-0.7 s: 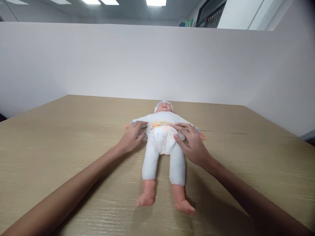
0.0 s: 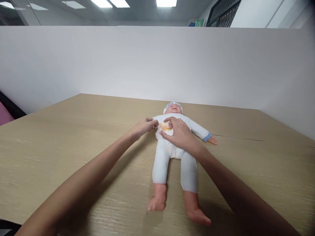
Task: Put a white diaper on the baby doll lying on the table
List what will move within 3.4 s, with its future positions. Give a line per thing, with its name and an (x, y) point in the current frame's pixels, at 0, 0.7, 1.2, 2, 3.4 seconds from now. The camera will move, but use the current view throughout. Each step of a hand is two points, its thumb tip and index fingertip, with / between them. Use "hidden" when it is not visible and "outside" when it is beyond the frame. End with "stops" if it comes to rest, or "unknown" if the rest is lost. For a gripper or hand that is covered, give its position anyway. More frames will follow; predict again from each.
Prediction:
left hand: (159, 124)/(155, 128) (170, 124)/(165, 128) (175, 160)/(168, 155) (175, 153)/(165, 145) (158, 126)/(152, 121)
right hand: (163, 132)/(164, 123) (178, 125)/(172, 119) (185, 159)/(186, 161) (181, 154)/(186, 149) (192, 129)/(195, 126)

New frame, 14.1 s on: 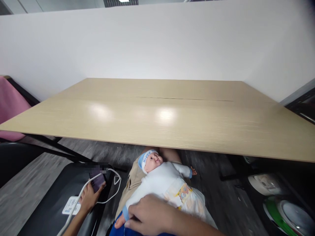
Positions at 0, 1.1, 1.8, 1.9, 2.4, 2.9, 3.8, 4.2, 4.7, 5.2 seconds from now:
right hand: (125, 229)/(133, 222) (127, 224)/(133, 220) (128, 219)/(134, 215) (128, 219)/(134, 215) (128, 219)/(135, 214) (129, 218)/(135, 214) (130, 215)/(136, 212) stops

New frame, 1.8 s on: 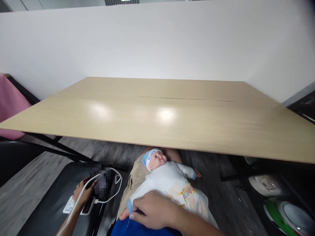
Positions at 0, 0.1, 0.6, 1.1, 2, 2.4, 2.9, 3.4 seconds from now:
left hand: (95, 180)/(89, 180) (96, 181)/(89, 180) (87, 182)/(88, 180) (89, 180)/(88, 180) (90, 179)/(88, 180) (92, 178)/(88, 179) unknown

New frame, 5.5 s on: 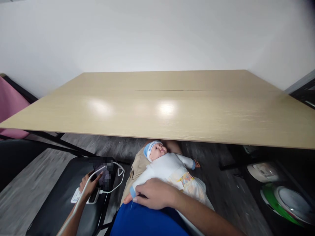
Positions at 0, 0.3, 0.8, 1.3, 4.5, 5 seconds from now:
baby doll in white outfit: (171, 174) (171, 174) (171, 170) (172, 175) (161, 172) (151, 174)
white diaper with orange print: (190, 186) (190, 186) (190, 186) (191, 189) (172, 145) (172, 145)
left hand: (100, 172)/(92, 173) (104, 170)/(92, 173) (100, 177)/(102, 177) (194, 192)/(196, 180) unknown
right hand: (133, 203)/(138, 199) (133, 202)/(139, 199) (148, 198)/(149, 202) (192, 173)/(191, 176) (182, 165)/(175, 153) (162, 168)/(157, 162)

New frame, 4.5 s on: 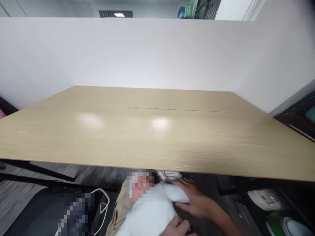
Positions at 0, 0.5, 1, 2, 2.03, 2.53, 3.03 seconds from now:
baby doll in white outfit: (155, 213) (142, 225) (174, 233) (162, 138) (161, 136) (159, 109) (158, 106)
right hand: (182, 204)/(172, 186) (157, 218)/(151, 206) (217, 224)/(200, 191) (185, 128)/(186, 128) (184, 126)/(185, 126) (177, 107)/(179, 105) (177, 107)/(181, 99)

